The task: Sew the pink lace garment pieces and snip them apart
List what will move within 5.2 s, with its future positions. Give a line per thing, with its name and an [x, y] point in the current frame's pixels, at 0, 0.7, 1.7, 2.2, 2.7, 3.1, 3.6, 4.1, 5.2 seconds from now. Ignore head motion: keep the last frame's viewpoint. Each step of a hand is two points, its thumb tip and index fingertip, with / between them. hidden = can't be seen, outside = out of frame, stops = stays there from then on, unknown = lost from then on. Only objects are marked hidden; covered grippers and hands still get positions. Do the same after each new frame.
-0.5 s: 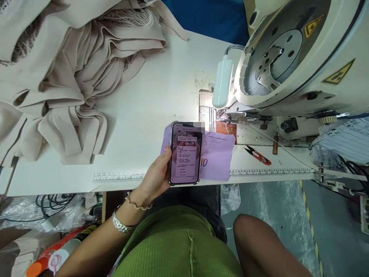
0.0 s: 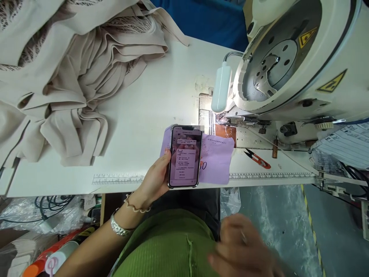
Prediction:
right hand: [197, 261]/[203, 245] [182, 227]/[173, 219] [182, 222]/[177, 206] [182, 220]/[180, 216] [182, 218]/[181, 215] [181, 217]/[182, 214] [180, 216]/[181, 213] [179, 215]/[181, 212] [176, 223]/[168, 217]

